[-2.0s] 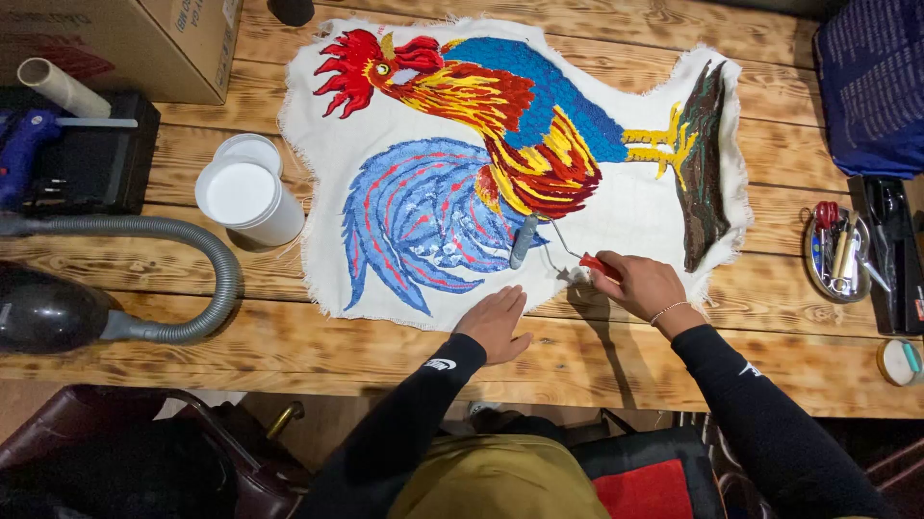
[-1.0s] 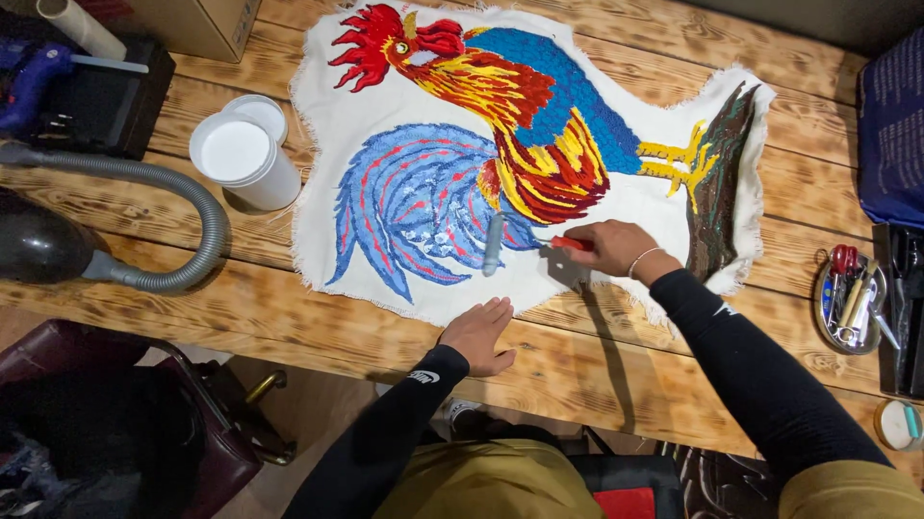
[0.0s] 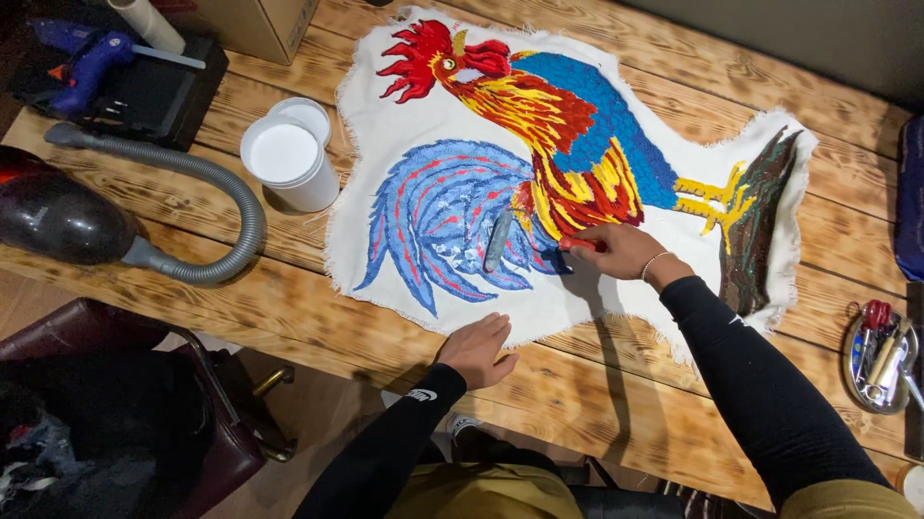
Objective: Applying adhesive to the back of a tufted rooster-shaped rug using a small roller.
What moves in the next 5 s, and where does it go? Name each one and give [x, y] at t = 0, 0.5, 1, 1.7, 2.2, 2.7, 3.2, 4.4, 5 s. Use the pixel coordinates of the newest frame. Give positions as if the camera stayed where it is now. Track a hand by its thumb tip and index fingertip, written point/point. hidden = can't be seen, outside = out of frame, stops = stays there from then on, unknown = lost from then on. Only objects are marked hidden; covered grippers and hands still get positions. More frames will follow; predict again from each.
small paint roller with red handle: [533, 236] [507, 243] [486, 247] [489, 256] [512, 272] [520, 280] [508, 267] [502, 235] [493, 234]
right hand: [574, 252]/[571, 246] [544, 246]/[543, 238] [526, 251]/[526, 241] [532, 270]/[533, 253] [551, 301]/[552, 286] [554, 314]/[558, 295] [534, 295]/[540, 290] [535, 253]/[541, 246] [527, 246]/[533, 235]

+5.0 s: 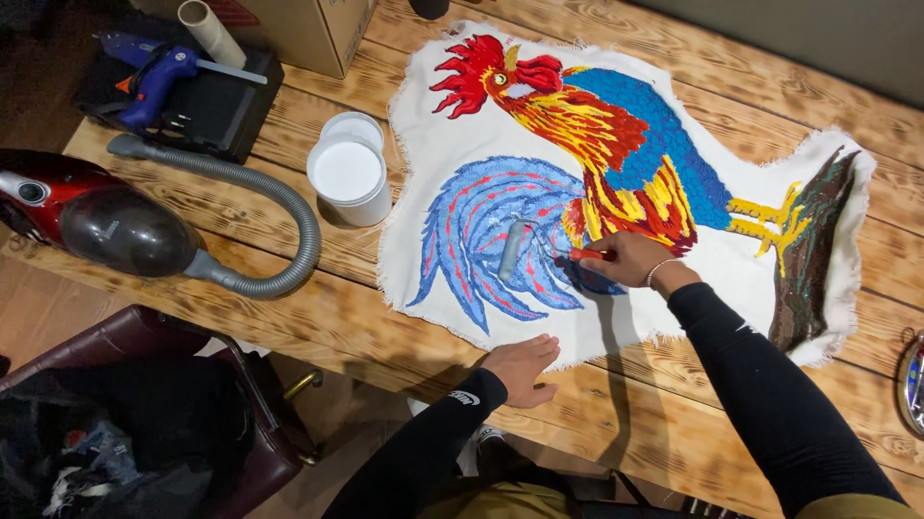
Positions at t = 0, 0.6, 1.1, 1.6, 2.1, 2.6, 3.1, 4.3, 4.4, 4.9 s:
small paint roller with red handle: [546, 251] [514, 249] [524, 258] [529, 265] [534, 292] [560, 301] [564, 302] [536, 306] [526, 292] [517, 291]
left hand: [552, 389]/[553, 348] [550, 389]/[554, 346] [550, 392]/[553, 348] [547, 397]/[548, 355] [538, 403]/[534, 353] [534, 404]/[529, 351] [536, 404]/[530, 351] [532, 407]/[527, 352] [531, 407]/[526, 352] [527, 411]/[519, 364]
right hand: [582, 264]/[586, 253] [548, 270]/[551, 260] [558, 280]/[560, 275] [562, 285]/[563, 280] [569, 310]/[569, 302] [592, 322]/[595, 318] [597, 327]/[600, 322] [556, 336]/[570, 332] [547, 327]/[560, 323] [533, 323]/[543, 323]

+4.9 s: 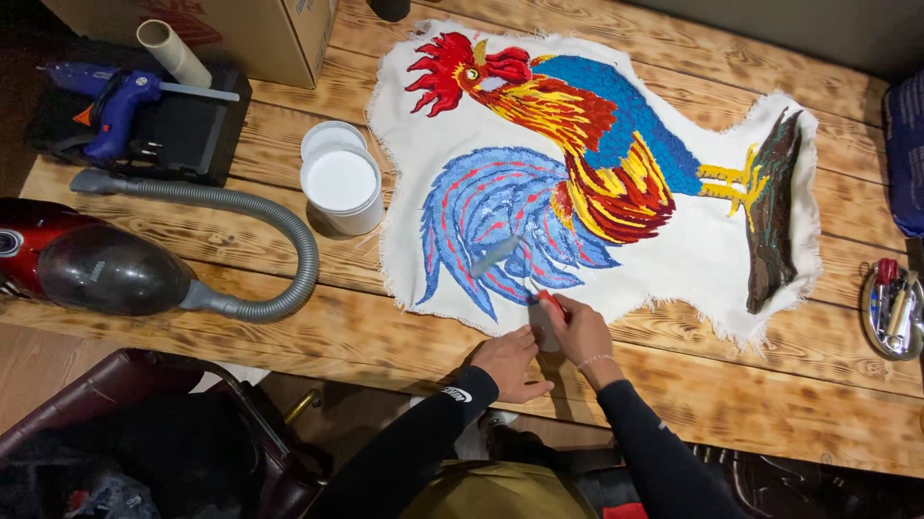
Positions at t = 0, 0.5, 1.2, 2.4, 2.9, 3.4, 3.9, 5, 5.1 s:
small paint roller with red handle: [523, 274] [414, 164] [405, 155] [617, 302] [615, 302] [610, 301] [599, 296] stops
left hand: [547, 387]/[530, 344] [537, 373]/[519, 352] [521, 365]/[499, 350] [570, 391]/[554, 335] stops
right hand: [543, 302]/[550, 301] [450, 215]/[452, 196] [433, 215]/[433, 200] [636, 346]/[630, 340] [633, 345]/[635, 338] [630, 344]/[633, 336] [617, 337]/[619, 328] [626, 333]/[629, 324] [625, 334]/[629, 325]

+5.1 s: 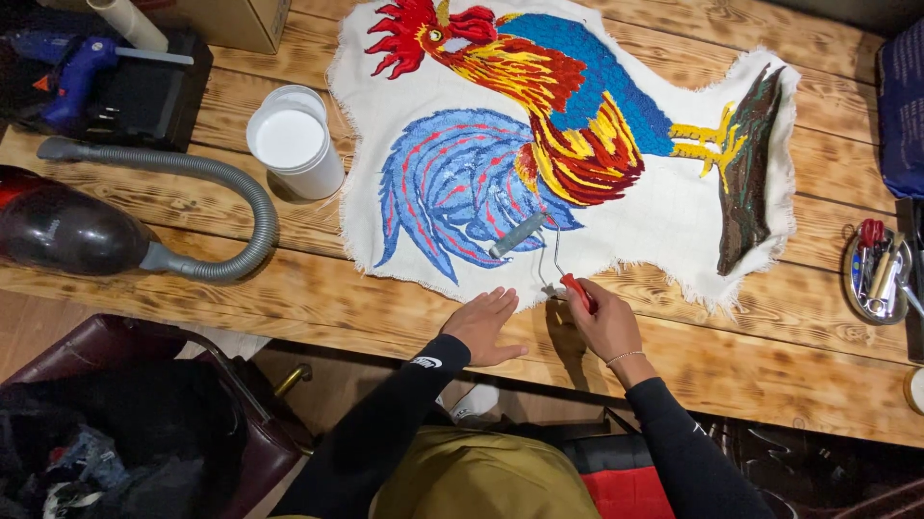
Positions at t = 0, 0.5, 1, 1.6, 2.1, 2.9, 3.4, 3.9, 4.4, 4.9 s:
small paint roller with red handle: [550, 252] [585, 247] [580, 237] [558, 233] [549, 235] [553, 228] [553, 232] [579, 214] [570, 217] [555, 207]
right hand: [570, 292]/[578, 284] [601, 293]/[611, 283] [594, 281]/[602, 273] [576, 273]/[582, 265] [569, 275]/[575, 261] [574, 268]/[580, 258] [575, 267]/[581, 261] [598, 250]/[600, 247] [593, 250]/[597, 248] [575, 237]/[581, 234]

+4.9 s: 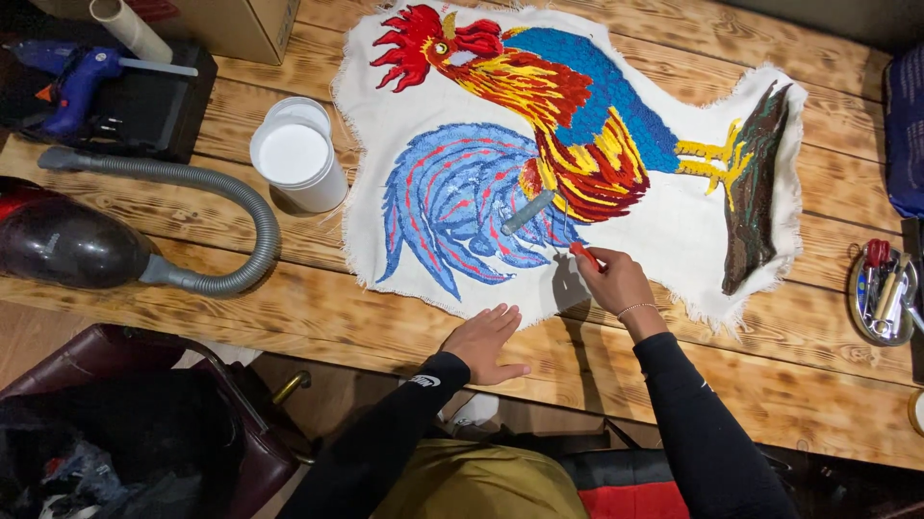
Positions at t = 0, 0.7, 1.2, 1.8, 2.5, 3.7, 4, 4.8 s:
small paint roller with red handle: [559, 226] [548, 219] [550, 230] [552, 234] [559, 263] [544, 238] [566, 253] [547, 249]
right hand: [579, 258]/[585, 254] [567, 255]/[576, 244] [570, 271]/[577, 262] [570, 270]/[575, 269] [589, 296]/[592, 289] [583, 254]/[585, 245] [608, 265]/[604, 255] [590, 264]/[588, 251]

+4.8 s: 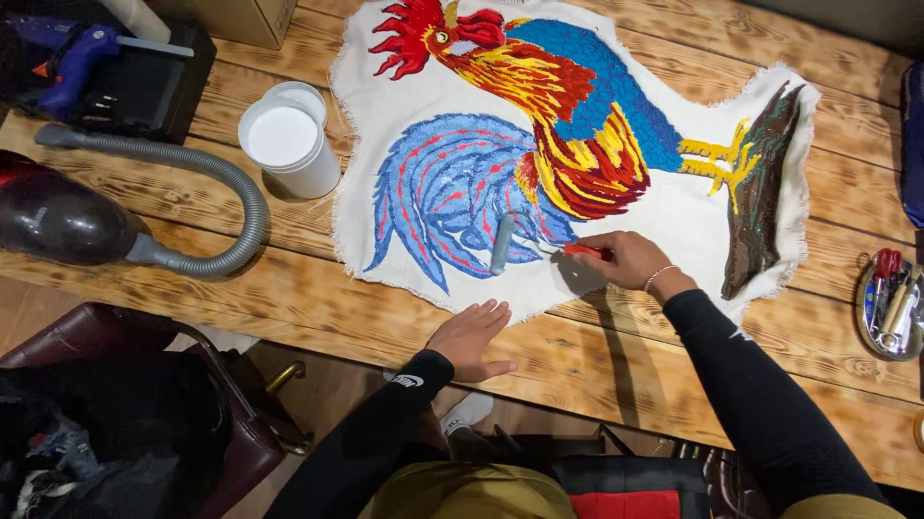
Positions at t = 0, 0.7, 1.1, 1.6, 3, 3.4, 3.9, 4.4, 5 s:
small paint roller with red handle: [537, 242] [526, 241] [526, 240] [534, 239] [524, 247] [466, 239] [469, 219] [312, 125] [314, 114]
left hand: [514, 369]/[506, 309] [513, 368]/[505, 309] [512, 369]/[504, 309] [511, 369]/[504, 309] [511, 370]/[505, 309] [512, 369]/[505, 311] [410, 308]/[392, 273] [402, 313]/[387, 281] [405, 315]/[387, 282]
right hand: [580, 260]/[579, 246] [571, 251]/[568, 237] [571, 252]/[569, 241] [578, 246]/[576, 234] [563, 256]/[558, 248] [504, 261]/[510, 253] [496, 250]/[504, 245] [368, 174]/[364, 142] [361, 176]/[359, 149]

